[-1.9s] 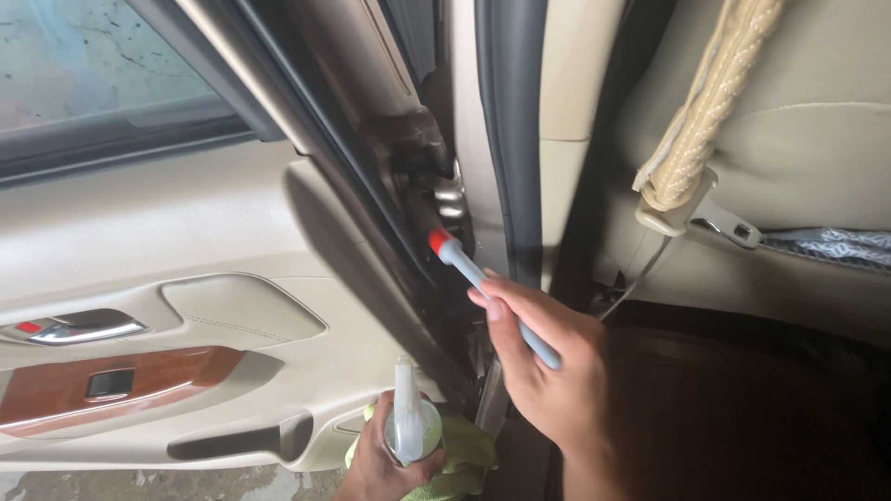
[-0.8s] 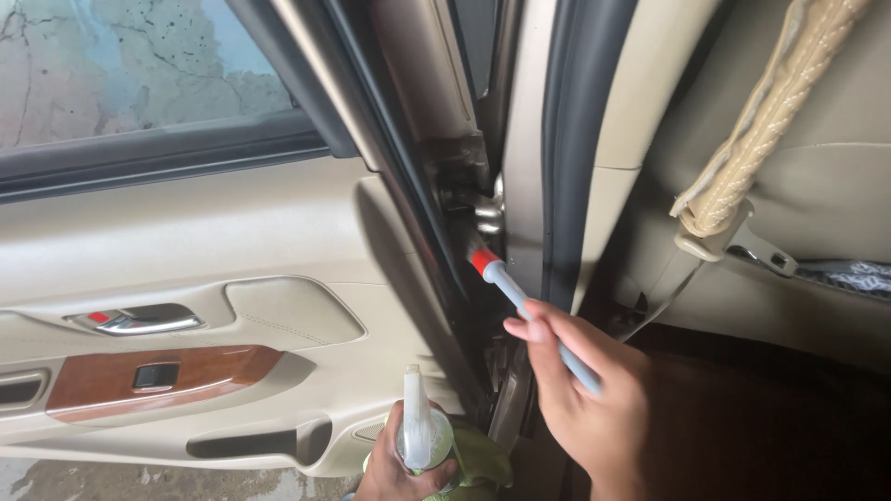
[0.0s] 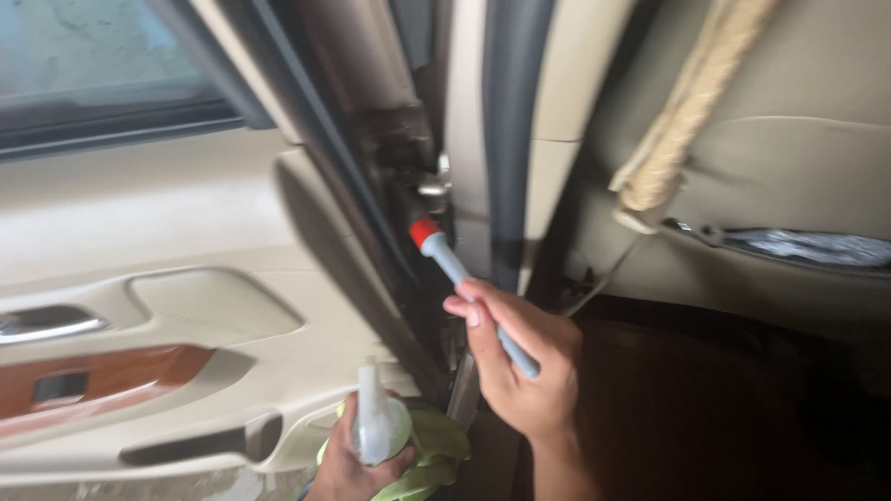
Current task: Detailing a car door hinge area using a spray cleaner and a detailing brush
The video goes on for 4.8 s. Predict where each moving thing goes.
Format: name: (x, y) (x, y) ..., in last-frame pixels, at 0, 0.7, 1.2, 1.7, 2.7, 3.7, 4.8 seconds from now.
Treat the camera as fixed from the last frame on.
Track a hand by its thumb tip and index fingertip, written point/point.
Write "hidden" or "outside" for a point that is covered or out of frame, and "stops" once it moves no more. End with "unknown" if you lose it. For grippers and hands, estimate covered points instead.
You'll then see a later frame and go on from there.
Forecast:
grey detailing brush with red collar: (462, 281) (494, 277) (545, 281) (543, 289) (475, 278) (478, 266) (466, 280)
spray bottle of green cleaner: (377, 424) (389, 425) (402, 426) (440, 361) (350, 421) stops
right hand: (477, 313)/(468, 290) (505, 295)/(504, 269) (590, 283)/(562, 272) (569, 286)/(552, 279) (505, 285)/(488, 275) (493, 283)/(485, 272) (481, 307)/(477, 286)

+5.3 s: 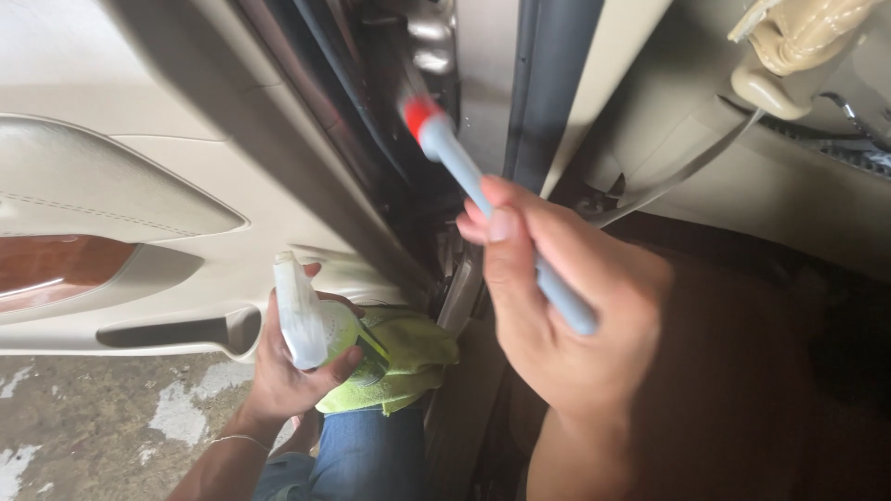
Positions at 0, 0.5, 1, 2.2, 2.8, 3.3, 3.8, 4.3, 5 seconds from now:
grey detailing brush with red collar: (482, 192) (478, 180) (534, 196) (493, 164) hidden hidden (490, 130) (479, 154) (471, 157)
spray bottle of green cleaner: (322, 328) (314, 327) (309, 326) (310, 329) (347, 300) (337, 317) (329, 319) (328, 315) (330, 311)
left hand: (361, 354)/(315, 273) (355, 355)/(309, 273) (346, 354)/(304, 275) (349, 352)/(308, 276) (378, 316)/(333, 235) (366, 328)/(307, 244) (360, 340)/(312, 251) (360, 329)/(315, 247) (356, 328)/(309, 251)
right hand: (495, 218)/(487, 207) (484, 188)/(473, 180) (558, 195)/(541, 179) (526, 181)/(507, 164) unknown

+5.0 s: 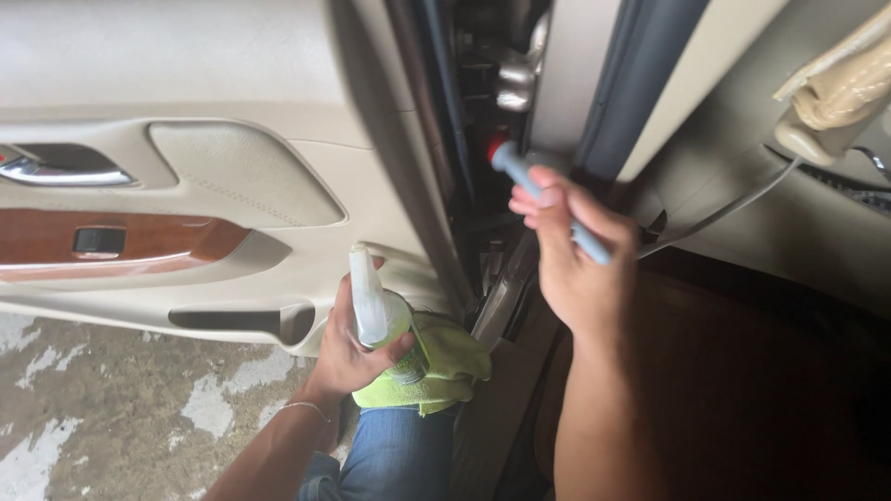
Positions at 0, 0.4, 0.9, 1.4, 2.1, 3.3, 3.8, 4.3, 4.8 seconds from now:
grey detailing brush with red collar: (535, 189) (551, 177) (530, 161) (528, 145) (575, 193) (545, 151) (535, 156) (535, 136) (539, 143)
spray bottle of green cleaner: (383, 317) (378, 318) (380, 317) (380, 319) (413, 325) (417, 355) (389, 332) (388, 323) (390, 324)
left hand: (406, 335)/(370, 261) (408, 338)/(373, 267) (410, 335)/(374, 263) (410, 337)/(372, 265) (450, 357)/(407, 255) (445, 387)/(421, 294) (422, 357)/(385, 277) (417, 346)/(382, 269) (419, 348)/(382, 269)
right hand: (544, 195)/(531, 175) (577, 215)/(557, 177) (530, 222)/(535, 171) (522, 211)/(527, 154) (597, 220)/(578, 185) (543, 225)/(559, 160) (528, 207)/(541, 155) (535, 247)/(548, 180) (527, 259)/(540, 182)

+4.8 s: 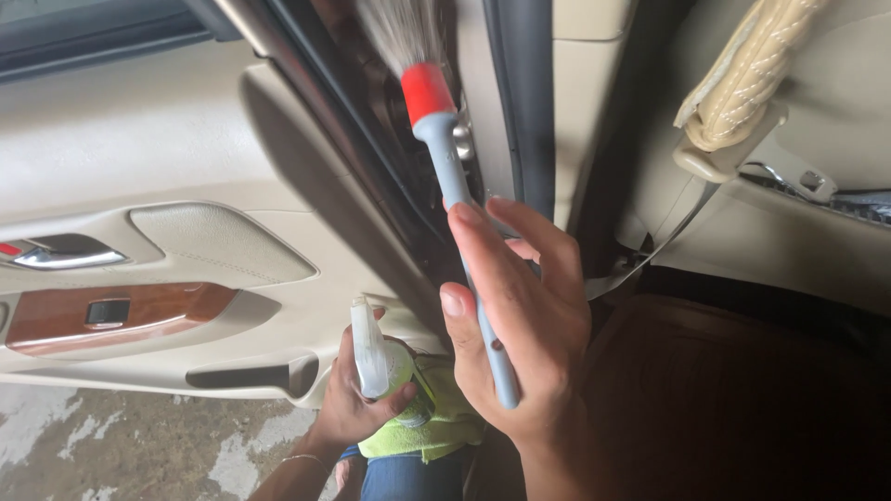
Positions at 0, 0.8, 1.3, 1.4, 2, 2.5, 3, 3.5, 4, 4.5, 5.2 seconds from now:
grey detailing brush with red collar: (454, 188) (413, 179) (388, 219) (386, 181) (396, 177) (516, 261) (667, 300) (423, 157) (431, 160) (436, 148) (418, 162)
spray bottle of green cleaner: (386, 366) (390, 381) (389, 379) (392, 378) (390, 381) (401, 391) (416, 230) (393, 356) (347, 379) (351, 380) (357, 384)
left hand: (414, 387)/(377, 312) (420, 406)/(386, 328) (420, 407)/(385, 327) (422, 405)/(387, 326) (420, 405)/(385, 327) (436, 429)/(390, 328) (489, 304)/(376, 144) (444, 423)/(380, 254) (399, 432)/(332, 279) (400, 432)/(338, 284) (401, 436)/(346, 289)
right hand: (456, 291)/(462, 221) (423, 224)/(416, 165) (370, 263)/(401, 156) (360, 212)/(385, 92) (397, 201)/(399, 160) (523, 289)/(536, 241) (697, 323)/(693, 247) (439, 194)/(426, 130) (446, 186)/(437, 131) (460, 168)/(441, 124) (438, 184)/(422, 140)

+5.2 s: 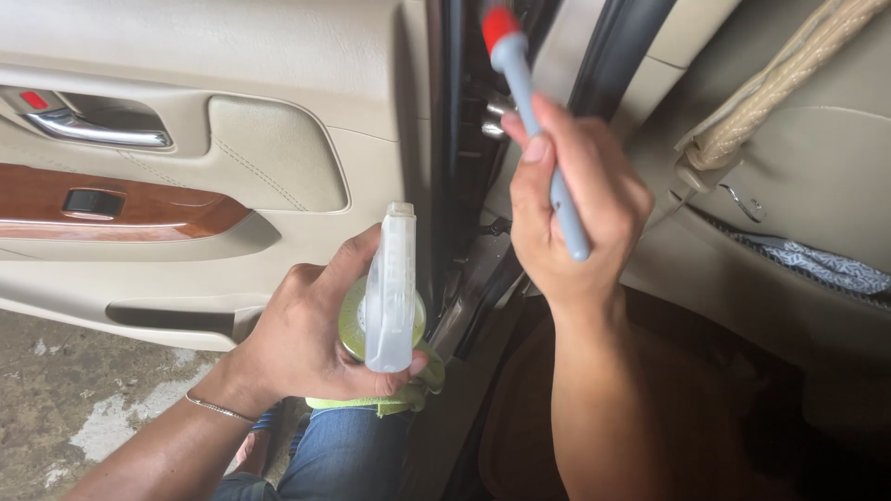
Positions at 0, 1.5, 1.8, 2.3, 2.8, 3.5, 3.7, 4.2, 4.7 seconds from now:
grey detailing brush with red collar: (529, 118) (579, 93) (729, 78) (584, 105) (614, 124) (475, 114) (465, 134) (491, 76) (526, 57)
spray bottle of green cleaner: (386, 309) (354, 311) (357, 318) (358, 319) (364, 320) stops
left hand: (416, 361)/(392, 223) (386, 364)/(354, 228) (391, 368)/(363, 235) (393, 365)/(367, 240) (395, 367)/(374, 246) (394, 369)/(372, 243) (393, 368)/(368, 248) (388, 369)/(364, 246) (392, 372)/(373, 249)
right hand: (539, 140)/(540, 102) (596, 93)/(584, 83) (725, 12)/outside (590, 104)/(586, 77) (611, 118)/(636, 42) (449, 142)/(462, 118) (467, 48)/outside (464, 79)/(491, 42) (501, 64)/(525, 18)

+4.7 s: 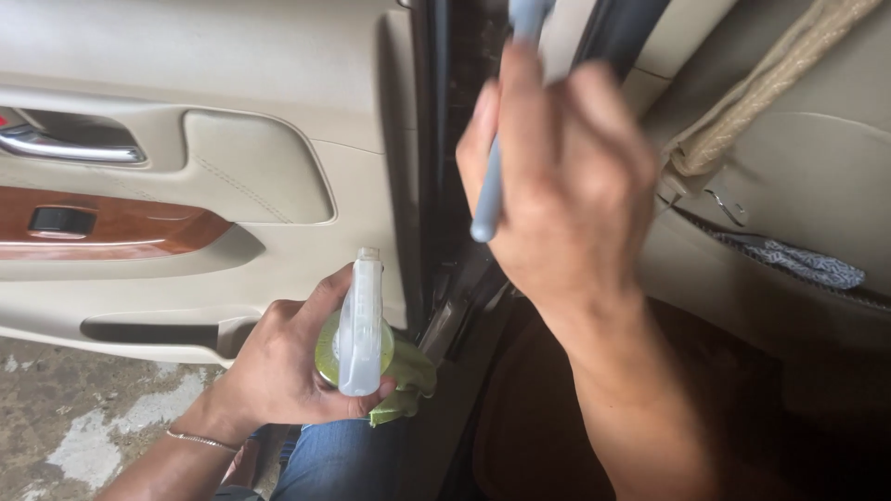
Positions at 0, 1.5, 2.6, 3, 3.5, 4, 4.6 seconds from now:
grey detailing brush with red collar: (515, 77) (497, 259) (654, 229) (694, 312) (615, 255) (519, 184) (527, 188)
spray bottle of green cleaner: (356, 341) (368, 343) (364, 362) (404, 347) (455, 278) (369, 349) (352, 334)
left hand: (386, 388)/(362, 263) (400, 386)/(374, 267) (395, 394)/(369, 316) (429, 374)/(407, 291) (486, 320)/(458, 223) (395, 379)/(375, 291) (380, 358)/(347, 281)
right hand: (490, 84)/(513, 38) (490, 297)/(493, 258) (739, 260)/(699, 241) (818, 433)/(739, 326) unknown

